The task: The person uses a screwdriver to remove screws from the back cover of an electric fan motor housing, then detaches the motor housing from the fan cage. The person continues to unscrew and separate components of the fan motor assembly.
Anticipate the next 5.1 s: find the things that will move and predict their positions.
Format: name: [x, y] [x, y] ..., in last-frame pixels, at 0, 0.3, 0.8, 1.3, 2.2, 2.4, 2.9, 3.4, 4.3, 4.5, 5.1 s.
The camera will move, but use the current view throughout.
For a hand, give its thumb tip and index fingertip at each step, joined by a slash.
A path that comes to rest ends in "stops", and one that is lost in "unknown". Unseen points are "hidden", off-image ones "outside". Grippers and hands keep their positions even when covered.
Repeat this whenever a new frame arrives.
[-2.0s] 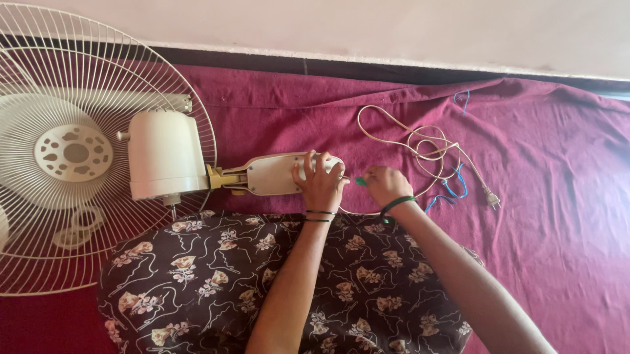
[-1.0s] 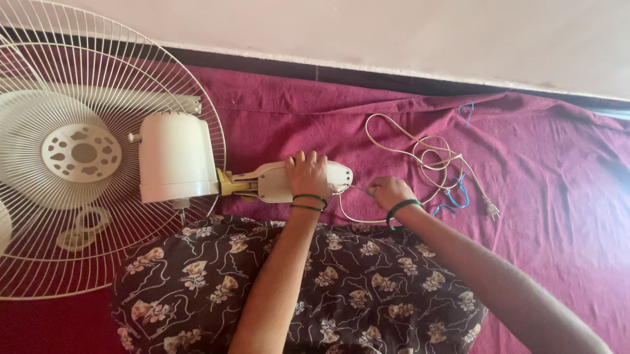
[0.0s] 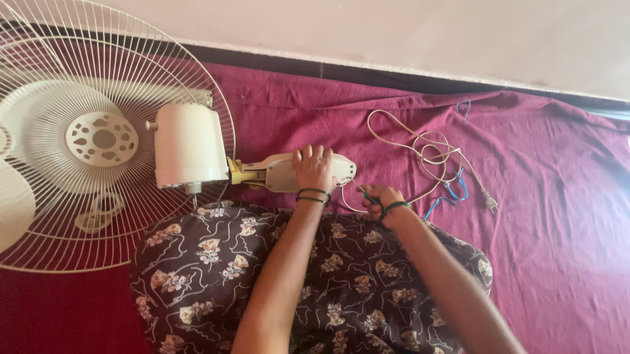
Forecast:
right hand: [369, 186]/[359, 189] [362, 189]/[362, 185] [358, 185]/[359, 181] [363, 177]/[358, 187] [362, 193]/[360, 182] [363, 192]/[361, 182] [361, 192]/[362, 180] [359, 194]/[361, 177] [364, 185]/[359, 179] [360, 181]/[355, 180] [356, 193]/[358, 179]

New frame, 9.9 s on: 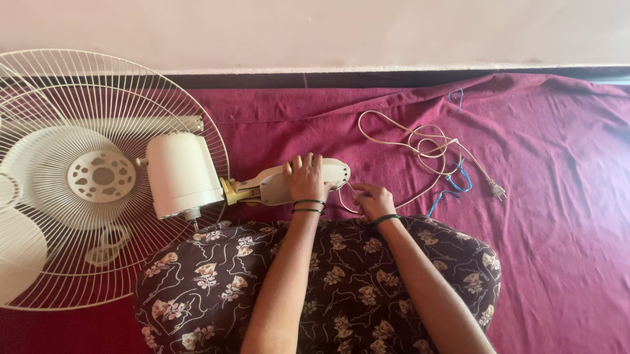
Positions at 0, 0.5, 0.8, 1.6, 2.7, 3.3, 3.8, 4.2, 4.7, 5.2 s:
left hand: [330, 185]/[317, 157] [334, 187]/[317, 156] [333, 186]/[316, 156] [332, 187]/[317, 157] [317, 182]/[321, 155] [321, 188]/[325, 155] [319, 190]/[323, 153] stops
right hand: [356, 197]/[354, 185] [353, 195]/[352, 184] [352, 196]/[352, 183] [356, 200]/[354, 178] [354, 202]/[351, 193] [356, 193]/[358, 199] [356, 191]/[352, 187] [348, 203]/[356, 181] [355, 191]/[349, 188] [356, 198]/[354, 190]

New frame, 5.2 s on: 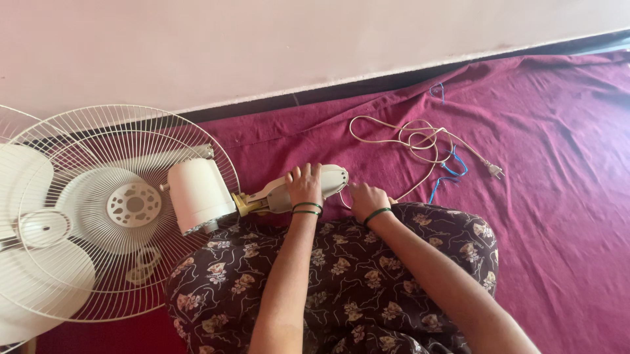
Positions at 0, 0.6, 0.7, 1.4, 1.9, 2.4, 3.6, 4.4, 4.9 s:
green-handled screwdriver: [359, 195] [360, 198] [360, 200] [358, 195] [360, 193] [359, 202] [359, 200] [356, 181] [355, 182]
left hand: [320, 197]/[318, 162] [317, 186]/[318, 163] [317, 188]/[318, 163] [320, 195]/[317, 163] [317, 188]/[318, 164] [319, 192]/[317, 164] [321, 194]/[317, 163] [290, 200]/[275, 174] [292, 203]/[277, 173]
right hand: [356, 196]/[354, 189] [355, 193]/[349, 196] [355, 191]/[345, 194] [352, 198]/[359, 188] [353, 189]/[354, 192] [355, 192]/[348, 195] [354, 189]/[346, 193] [355, 182]/[352, 173] [355, 183]/[350, 174]

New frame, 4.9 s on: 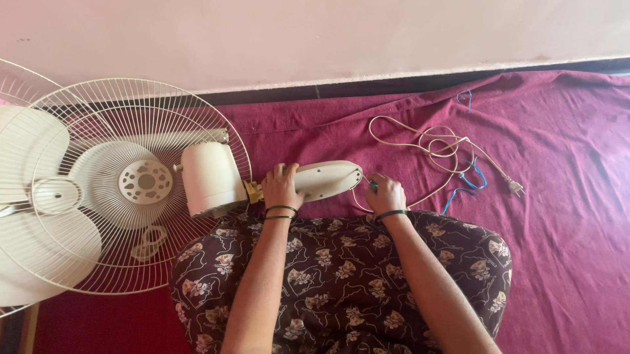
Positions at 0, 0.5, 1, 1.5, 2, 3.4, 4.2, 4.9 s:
green-handled screwdriver: [373, 185] [372, 181] [376, 191] [373, 183] [376, 191] [332, 185] stops
right hand: [373, 186]/[369, 176] [371, 183]/[367, 175] [368, 181]/[362, 186] [368, 182]/[371, 181] [371, 180]/[362, 183] [333, 189]/[332, 179] stops

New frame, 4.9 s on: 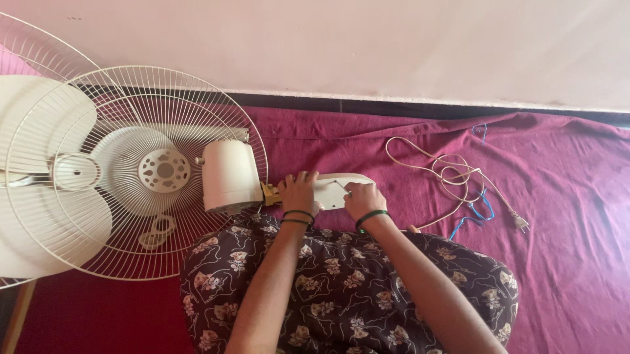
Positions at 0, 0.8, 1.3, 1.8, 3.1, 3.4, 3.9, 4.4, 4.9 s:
cream fan motor housing with base: [278, 194] [276, 194] [274, 196] [274, 196] [296, 197] [321, 197] [340, 194] [346, 193] [343, 183]
green-handled screwdriver: [350, 194] [410, 197] [419, 191] [430, 197] [419, 207] [419, 207] [419, 207] [419, 207] hidden
left hand: [319, 209]/[314, 171] [317, 206]/[314, 166] [322, 197]/[311, 166] [221, 171]/[175, 148] [260, 178]/[220, 162] [291, 189]/[245, 163] [314, 193]/[271, 148] [316, 185]/[286, 157] [316, 186]/[278, 139]
right hand: [348, 197]/[348, 191] [406, 196]/[406, 186] [412, 199]/[420, 184] [421, 198]/[438, 185] [377, 185]/[381, 181] [396, 180]/[401, 171] [409, 181]/[414, 179] [416, 178]/[424, 176] [416, 173]/[419, 171]

